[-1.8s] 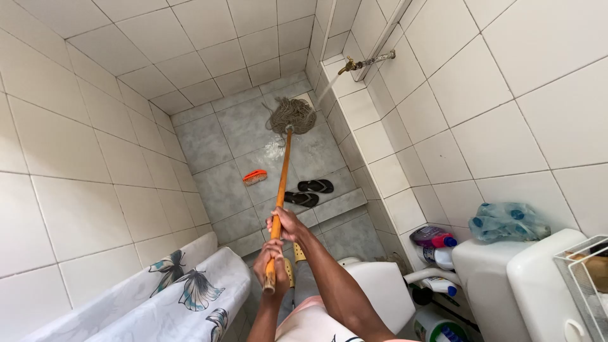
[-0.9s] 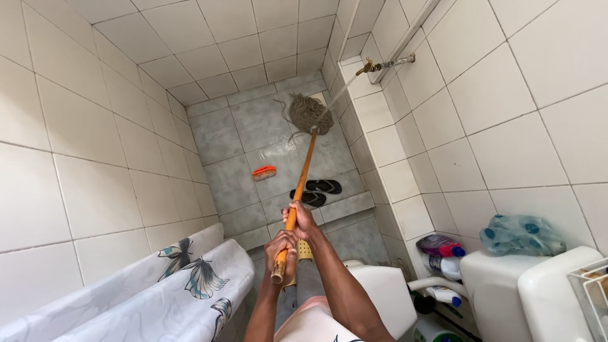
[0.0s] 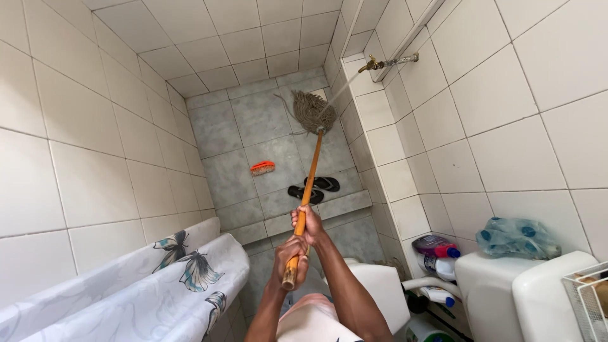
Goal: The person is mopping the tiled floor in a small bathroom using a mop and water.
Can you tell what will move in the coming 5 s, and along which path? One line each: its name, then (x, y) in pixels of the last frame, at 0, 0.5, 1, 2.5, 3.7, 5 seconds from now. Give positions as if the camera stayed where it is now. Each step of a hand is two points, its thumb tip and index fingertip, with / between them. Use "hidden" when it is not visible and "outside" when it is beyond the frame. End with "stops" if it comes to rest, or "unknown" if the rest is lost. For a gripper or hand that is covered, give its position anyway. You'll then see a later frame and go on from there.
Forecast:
string mop with wooden handle: (310, 182) (314, 191) (304, 198) (298, 187) (284, 154) (309, 178)
left hand: (304, 259)/(300, 258) (310, 274)/(302, 274) (309, 288)/(301, 291) (295, 273)/(290, 274) (282, 213)/(280, 217) (310, 250)/(303, 253)
right hand: (300, 206)/(297, 209) (305, 216)/(303, 221) (296, 228)/(294, 234) (287, 218)/(284, 224) (273, 175)/(271, 179) (300, 201)/(298, 208)

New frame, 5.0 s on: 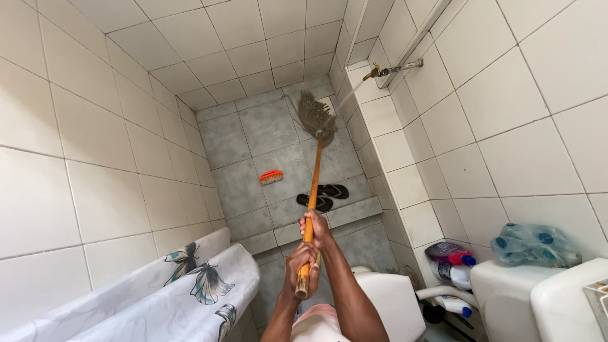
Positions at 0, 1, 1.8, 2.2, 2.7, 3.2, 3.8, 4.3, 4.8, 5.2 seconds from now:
string mop with wooden handle: (314, 188) (316, 187) (317, 178) (319, 179) (321, 179) (327, 193) (323, 205) (314, 211) (307, 194) (311, 169)
left hand: (317, 264)/(310, 266) (318, 269)/(312, 271) (318, 249)/(311, 251) (321, 253)/(313, 254) (316, 250)/(308, 251) (317, 280)/(311, 277) (316, 306)/(309, 304) (314, 311)/(303, 311) (308, 276)/(302, 279) (309, 241)/(302, 244)
right hand: (306, 210)/(304, 217) (305, 216)/(302, 221) (307, 201)/(305, 205) (310, 202)/(308, 206) (312, 197)/(310, 201) (317, 218)/(314, 222) (314, 238)/(310, 241) (307, 242)/(303, 247) (299, 219)/(295, 226) (301, 195)/(298, 201)

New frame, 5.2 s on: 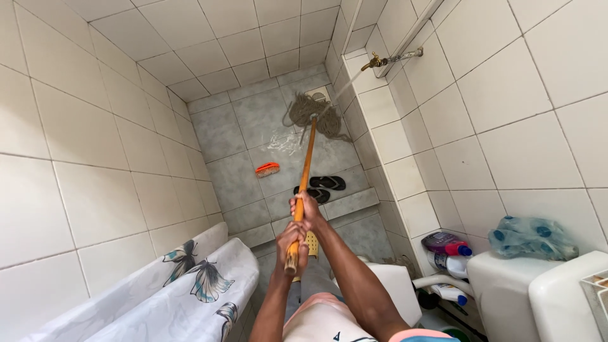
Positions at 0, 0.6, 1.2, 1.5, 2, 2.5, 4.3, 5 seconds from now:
string mop with wooden handle: (307, 166) (304, 171) (317, 170) (319, 172) (311, 173) (302, 163) hidden hidden
brass tap: (374, 61) (374, 61) (374, 61) (374, 61) (374, 61) (374, 61) (379, 36) (379, 50)
left hand: (306, 242)/(299, 244) (301, 253)/(296, 255) (316, 244)/(309, 245) (320, 252)/(314, 250) (310, 252)/(306, 254) (294, 237)/(291, 241) unknown
right hand: (297, 192)/(295, 198) (293, 199)/(293, 203) (307, 192)/(305, 196) (310, 198)/(308, 201) (300, 200)/(299, 204) (288, 192)/(286, 196) (357, 43)/(371, 36) (314, 163)/(318, 166)

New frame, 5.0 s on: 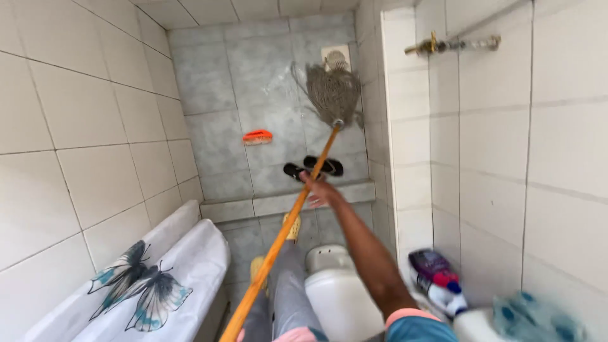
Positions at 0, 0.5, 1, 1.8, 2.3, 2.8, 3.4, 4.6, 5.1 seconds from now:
string mop with wooden handle: hidden (310, 251) (288, 265) (227, 277) (194, 288) (208, 272) (197, 232) (241, 160) (281, 166)
black flip-flop: (296, 172) (296, 172) (296, 172) (238, 176) (205, 171) (216, 155) (216, 125) (221, 107) (221, 107)
black flip-flop: (325, 166) (325, 166) (325, 166) (269, 152) stops
orange scrub brush: (257, 138) (257, 138) (257, 138) (247, 150) stops
right hand: (304, 176)/(308, 176) (312, 223)/(320, 223) (298, 230)/(305, 235) (222, 270)/(224, 270) (197, 271)/(197, 271) (200, 269)/(201, 267) (200, 203)/(206, 195) (243, 170)/(247, 174) (274, 173)/(276, 184)

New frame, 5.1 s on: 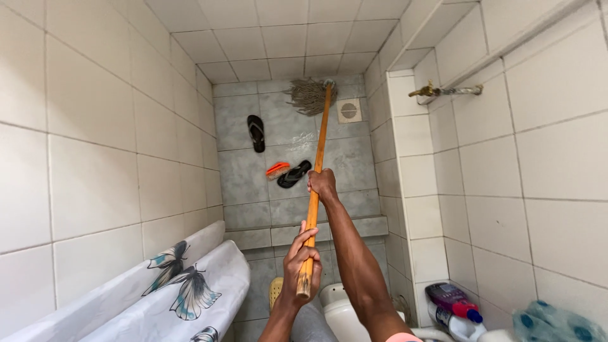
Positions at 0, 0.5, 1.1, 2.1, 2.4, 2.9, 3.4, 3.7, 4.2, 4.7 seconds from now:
string mop with wooden handle: (320, 157) (313, 161) (307, 200) (330, 252) (347, 243) (356, 231) (352, 224) (349, 198) (339, 195) (322, 170)
left hand: (315, 260)/(316, 259) (270, 307)/(259, 304) outside/(294, 338) (292, 336)/outside (311, 323)/(308, 316) (313, 278)/(312, 273) (310, 294)/(307, 296) (302, 309)/(302, 314) unknown
right hand: (309, 172)/(310, 181) (298, 166)/(296, 175) (297, 215)/(294, 218) (311, 256)/(308, 259) (329, 242)/(324, 245) (335, 226)/(333, 228) (334, 224)/(332, 227) (329, 209)/(327, 213) (309, 224)/(313, 221) (299, 194)/(306, 189)

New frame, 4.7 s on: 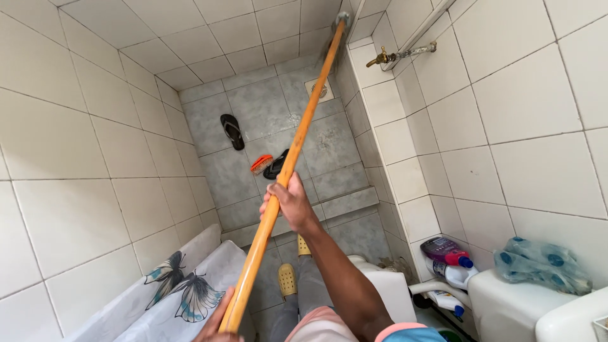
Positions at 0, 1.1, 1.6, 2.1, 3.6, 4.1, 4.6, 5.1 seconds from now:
string mop with wooden handle: (292, 157) (297, 170) (246, 176) (192, 203) (288, 171) (293, 197) (319, 254) (345, 227)
right hand: (271, 184)/(278, 178) (277, 212)/(281, 209) (226, 236)/(234, 225) (191, 223)/(193, 221) (272, 196)/(274, 196) (274, 251)/(274, 245) (311, 265)/(310, 267) (333, 229)/(332, 234)

